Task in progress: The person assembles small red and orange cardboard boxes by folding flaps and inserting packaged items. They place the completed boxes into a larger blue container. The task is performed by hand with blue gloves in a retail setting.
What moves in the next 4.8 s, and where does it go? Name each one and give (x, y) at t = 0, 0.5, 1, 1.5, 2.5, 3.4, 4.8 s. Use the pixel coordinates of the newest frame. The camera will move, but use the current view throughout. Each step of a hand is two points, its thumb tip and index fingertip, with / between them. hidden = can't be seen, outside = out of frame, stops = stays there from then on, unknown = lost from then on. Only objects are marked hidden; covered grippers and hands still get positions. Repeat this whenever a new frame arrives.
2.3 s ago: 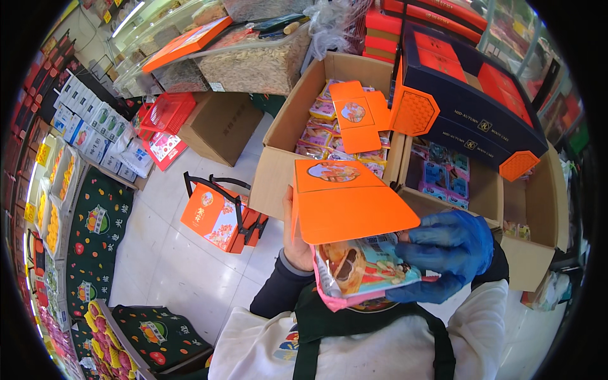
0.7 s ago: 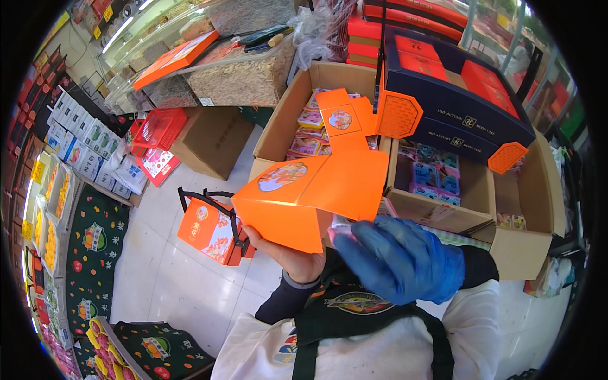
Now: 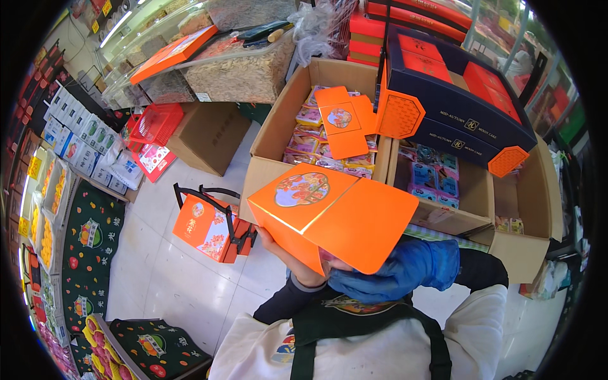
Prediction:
small orange cardboard box: (318, 211) (339, 217) (364, 268) (364, 286) (363, 282) (361, 282) (474, 51)
pink and teal wrapped mooncake: (334, 260) (353, 268) (368, 273) (365, 298) hidden hidden hidden
left hand: (253, 244)/(275, 200) (274, 222)/(322, 194) (325, 266)/(353, 257) (348, 290)/(352, 270) (352, 293)/(359, 261) (350, 300)/(364, 278) (347, 130)/(343, 96)
right hand: (361, 275)/(335, 278) (369, 249)/(357, 228) (399, 271)/(391, 229) (381, 285)/(382, 261) (376, 284)/(376, 267) (378, 306)/(370, 287) (478, 78)/(473, 28)

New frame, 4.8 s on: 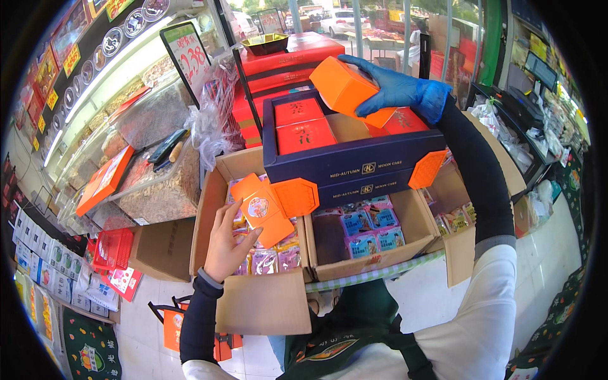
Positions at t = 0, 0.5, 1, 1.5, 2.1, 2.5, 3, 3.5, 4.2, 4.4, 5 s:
small orange cardboard box: (346, 87) (354, 117) (358, 119) (366, 95) (391, 131) (396, 174) (396, 211) (383, 278) (389, 84) (359, 102) (361, 116)
left hand: (256, 230)/(241, 201) (328, 130)/(314, 99) (327, 129)/(334, 99) (333, 84)/(334, 73) (340, 111)/(353, 89) (344, 167)/(357, 141) (349, 210)/(362, 188) (337, 285)/(345, 272) (334, 144)/(338, 126) (337, 134)/(337, 121) (331, 131)/(324, 104)
right hand: (359, 114)/(338, 62) (374, 134)/(336, 88) (375, 134)/(342, 89) (399, 121)/(368, 64) (418, 160)/(385, 108) (404, 196)/(373, 143) (393, 218)/(367, 181) (373, 263)/(352, 234) (410, 119)/(396, 59) (376, 119)/(357, 74) (382, 129)/(341, 91)

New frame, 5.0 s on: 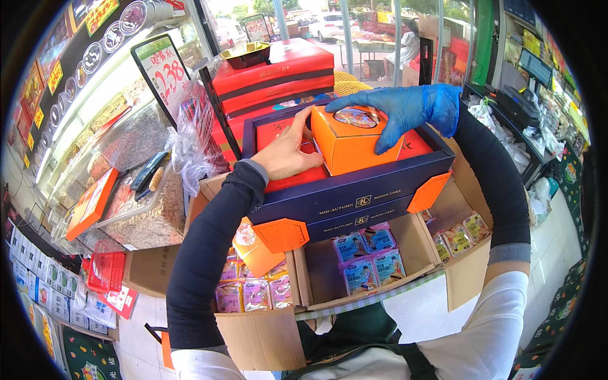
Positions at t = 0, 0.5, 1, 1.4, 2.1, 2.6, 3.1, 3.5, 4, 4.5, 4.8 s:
small orange cardboard box: (355, 138) (360, 144) (358, 150) (363, 155) (339, 155) (350, 153) stops
small orange cardboard box: (253, 246) (253, 246) (253, 246) (253, 246) (253, 246) (255, 231) (179, 256) (255, 326) (304, 326) (338, 355) (342, 344)
left hand: (322, 156)/(314, 123) (325, 164)/(317, 126) (316, 161)/(314, 127) (307, 152)/(312, 117) (213, 190)/(217, 179) (264, 249)/(276, 237) (159, 279)/(154, 265) (221, 347)/(148, 331) (300, 350)/(251, 342) (332, 378)/(295, 360) outside/(318, 361)
right hand: (380, 154)/(333, 108) (347, 157)/(313, 119) (342, 159)/(322, 131) (325, 163)/(314, 139) (337, 158)/(321, 131) (410, 308)/(387, 310) (346, 311)/(341, 281) (313, 345)/(295, 312) (334, 361)/(319, 342) outside/(356, 345) (367, 378)/(356, 344)

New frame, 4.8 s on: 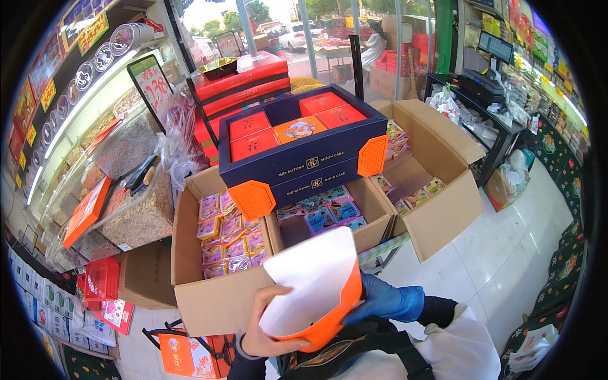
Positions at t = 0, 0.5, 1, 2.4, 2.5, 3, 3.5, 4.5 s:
small orange cardboard box: (315, 293) (309, 281) (314, 299) (321, 327) (317, 327) stops
left hand: (310, 341)/(287, 293) (287, 302)/(263, 279) (305, 320)/(279, 287) (298, 328)/(291, 310) (293, 326)/(289, 310) (288, 319)/(294, 307) (286, 327)/(293, 316) (299, 336)/(307, 323)
right hand: (344, 321)/(327, 290) (330, 298)/(339, 245) (331, 302)/(326, 266) (333, 316)/(323, 296) (329, 313)/(319, 295) (322, 307)/(313, 298) (322, 317)/(310, 305) (337, 335)/(323, 321)

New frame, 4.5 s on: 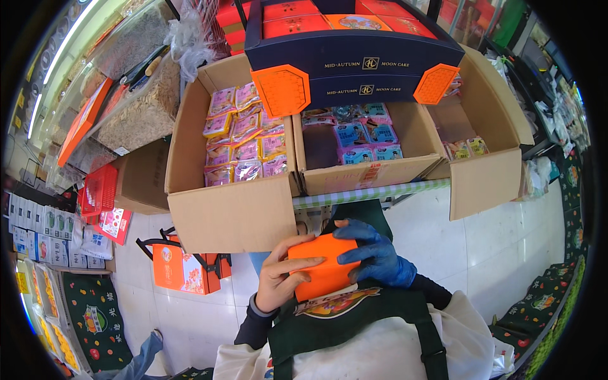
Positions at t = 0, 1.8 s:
small orange cardboard box: (323, 267) (205, 217)
left hand: (306, 273)/(321, 261) (211, 260)/(189, 246)
right hand: (350, 281)/(340, 261) (251, 130)/(254, 128)

